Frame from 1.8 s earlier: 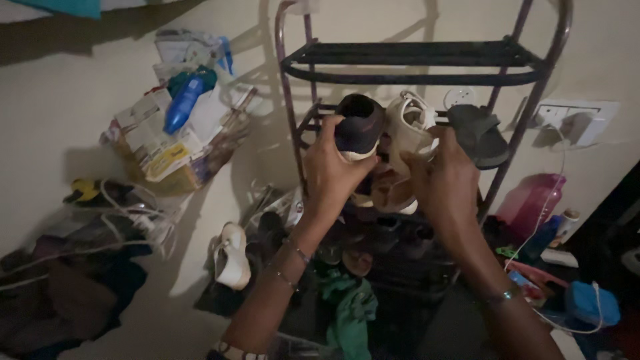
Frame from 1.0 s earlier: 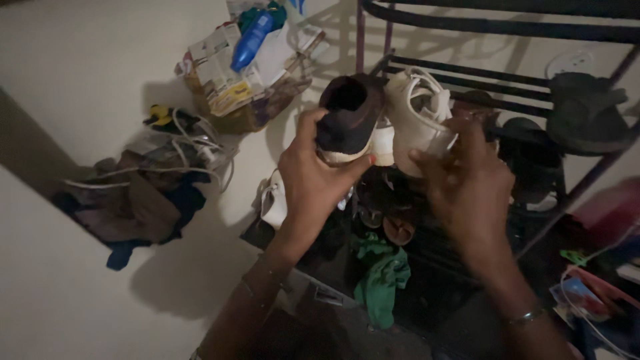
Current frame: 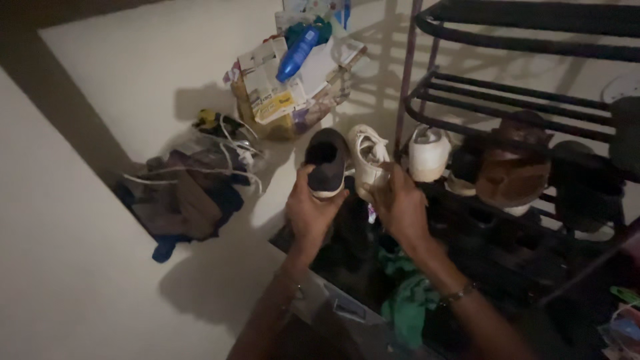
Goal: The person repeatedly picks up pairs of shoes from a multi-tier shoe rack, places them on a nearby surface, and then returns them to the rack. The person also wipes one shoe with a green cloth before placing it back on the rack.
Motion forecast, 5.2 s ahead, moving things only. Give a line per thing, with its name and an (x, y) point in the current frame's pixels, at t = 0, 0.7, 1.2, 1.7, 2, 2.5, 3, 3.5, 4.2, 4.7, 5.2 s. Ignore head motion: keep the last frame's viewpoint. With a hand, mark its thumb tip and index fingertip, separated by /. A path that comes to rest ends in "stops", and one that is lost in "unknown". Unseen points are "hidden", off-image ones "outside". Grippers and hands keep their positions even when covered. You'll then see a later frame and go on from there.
dark slip-on sneaker with white sole: (326, 162) (318, 173) (317, 182) (315, 189) (312, 189) stops
white lace-up sneaker: (369, 158) (346, 173) (344, 182) (337, 184) (336, 188) (335, 188) (332, 186) (336, 198) stops
dark grey flip-flop: (626, 135) (626, 135) (626, 135) (626, 135) (626, 135) (626, 135) (626, 135) (626, 135) (626, 135) outside outside
left hand: (346, 192)/(313, 167) (330, 198)/(308, 178) (327, 204)/(308, 185) (323, 210)/(308, 195) (317, 210)/(307, 191) (315, 211)/(303, 187) (322, 209)/(310, 190) (367, 200)/(358, 184) (482, 181)/(484, 158) (622, 153)/(624, 139) outside
right hand: (370, 188)/(384, 164) (345, 195)/(356, 179) (343, 207)/(353, 193) (335, 209)/(342, 198) (332, 211)/(334, 194) (333, 213)/(337, 195) (328, 214)/(333, 195) (375, 208)/(379, 192) (489, 189)/(502, 169) outside outside

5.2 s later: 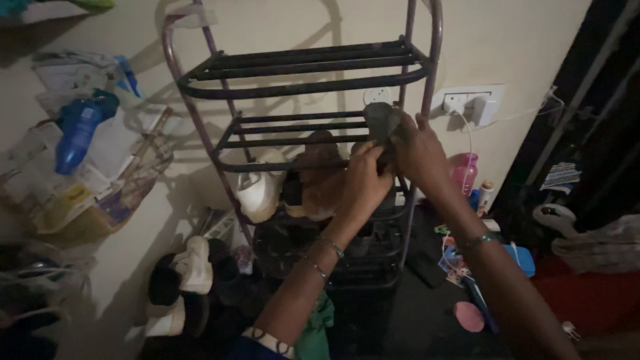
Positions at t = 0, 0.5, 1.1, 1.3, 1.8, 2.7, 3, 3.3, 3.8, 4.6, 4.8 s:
dark grey flip-flop: (383, 128) (386, 129) (377, 126) (355, 133) (288, 155) (155, 215) (151, 229) (157, 235) (172, 245) (168, 252) (167, 253)
left hand: (391, 167)/(388, 149) (385, 164)/(376, 151) (372, 169)/(362, 149) (341, 184)/(341, 159) (274, 217)/(258, 192) (155, 281)/(129, 258) (155, 287)/(133, 267) (162, 286)/(143, 270) (174, 290)/(162, 276) (167, 286)/(156, 275) (168, 286)/(157, 278)
right hand: (396, 140)/(398, 106) (388, 141)/(397, 118) (378, 144)/(390, 115) (355, 151)/(367, 122) (285, 187)/(291, 155) (156, 249)/(152, 225) (153, 256)/(150, 233) (161, 258)/(162, 226) (176, 263)/(177, 235) (171, 269)/(164, 247) (171, 268)/(165, 245)

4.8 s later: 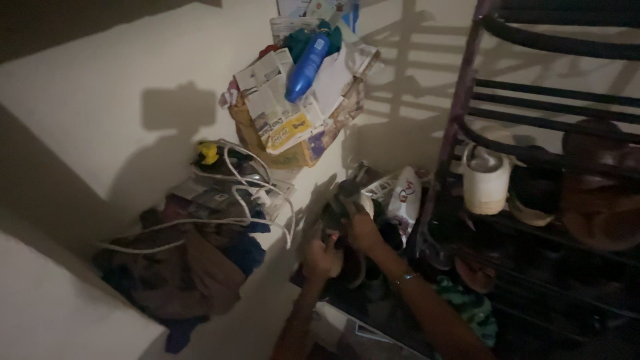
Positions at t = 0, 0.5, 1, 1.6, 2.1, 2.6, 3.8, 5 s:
white sneaker with tan sole: (486, 176) (486, 176) (486, 176) (486, 176) (486, 176) (486, 176) (498, 167) (410, 233)
brown leather sandal: (601, 186) (601, 186) (601, 186) (601, 186) (601, 186) (601, 186) (594, 187) (486, 240)
left hand: (336, 236)/(325, 223) (351, 226)/(341, 217) (416, 224)/(413, 210) (506, 219)/(502, 202) (550, 224)/(549, 191) (548, 211)/(529, 169) (511, 202)/(505, 190) (412, 272)/(411, 258)
right hand: (342, 220)/(342, 196) (359, 226)/(359, 207) (416, 225)/(417, 202) (512, 227)/(517, 196) (559, 222)/(574, 189) (549, 216)/(582, 179) (552, 213)/(563, 192) (490, 282)/(496, 271)

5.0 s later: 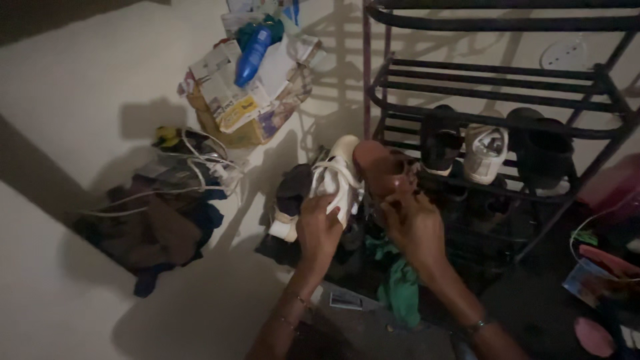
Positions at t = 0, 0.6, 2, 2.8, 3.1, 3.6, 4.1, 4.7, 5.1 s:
white sneaker with tan sole: (336, 180) (312, 180) (323, 172) (324, 172) (322, 170) (323, 168) (322, 168) (326, 176) (326, 176)
brown leather sandal: (385, 175) (357, 183) (354, 186) (353, 186) (353, 185) (353, 183) (350, 180) (352, 186) (354, 191)
left hand: (336, 209)/(333, 197) (317, 204)/(311, 192) (331, 195)/(329, 186) (334, 196)/(332, 191) (330, 194)/(327, 185) (328, 195)/(330, 184) (338, 197)/(332, 182) (362, 179)/(358, 170) (393, 170)/(391, 156)
right hand: (386, 206)/(392, 197) (358, 198)/(362, 193) (344, 195)/(352, 189) (344, 192)/(346, 192) (345, 188)/(349, 185) (343, 190)/(346, 188) (340, 187)/(344, 180) (369, 183)/(372, 167) (395, 171)/(398, 156)

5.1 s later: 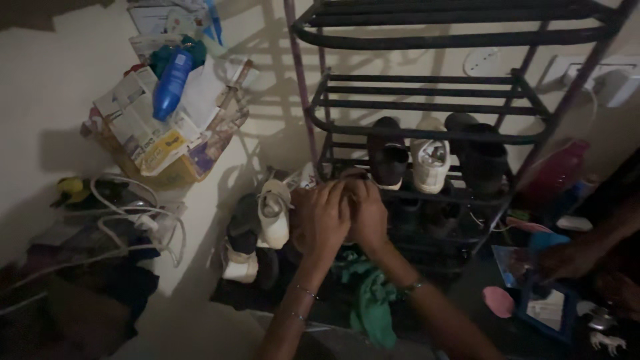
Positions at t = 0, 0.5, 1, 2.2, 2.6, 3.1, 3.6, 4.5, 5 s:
dark slip-on sneaker with white sole: (387, 153) (387, 153) (387, 153) (395, 142) (366, 162) (301, 194) (235, 200) (227, 196) (220, 208)
white lace-up sneaker with grey lining: (430, 159) (430, 159) (430, 159) (432, 155) (406, 168) (345, 190) (279, 197) (261, 193) (245, 193)
left hand: (345, 196)/(341, 181) (394, 183)/(397, 164) (404, 181)/(400, 157) (395, 169)/(398, 156) (368, 179)/(369, 168) (303, 211)/(301, 201) (241, 219)/(237, 207) (242, 216)/(234, 205) (237, 219)/(221, 206)
right hand: (347, 197)/(348, 181) (399, 178)/(405, 155) (415, 182)/(436, 154) (427, 179)/(443, 159) (402, 192)/(419, 168) (343, 220)/(357, 194) (279, 231)/(289, 204) (255, 217)/(258, 188) (244, 223)/(243, 202)

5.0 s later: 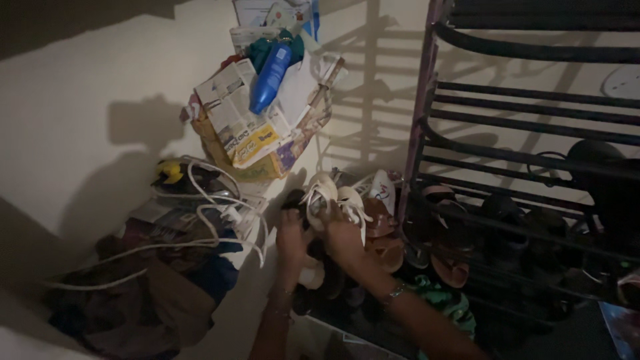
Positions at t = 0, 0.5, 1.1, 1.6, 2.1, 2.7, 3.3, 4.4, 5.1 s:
dark slip-on sneaker with white sole: (294, 211) (291, 215) (286, 231) stops
white lace-up sneaker with grey lining: (321, 200) (320, 203) (319, 207) (327, 213) stops
black lace-up shoe: (610, 186) (610, 186) (610, 186) (610, 186) (610, 186) (604, 181) (602, 180) (538, 205) (431, 209)
left hand: (310, 226)/(296, 209) (305, 226)/(294, 206) (309, 224)/(310, 215) (381, 216)/(371, 200) (562, 227)/(559, 202) (623, 227)/(635, 184) (618, 223)/(639, 190) (577, 276)/(601, 243) (471, 285)/(475, 257)
right hand: (320, 233)/(322, 210) (319, 235)/(317, 209) (346, 256)/(337, 223) (417, 256)/(427, 215) (572, 248)/(594, 208) outside outside (619, 283)/(628, 252) (501, 289)/(499, 258)

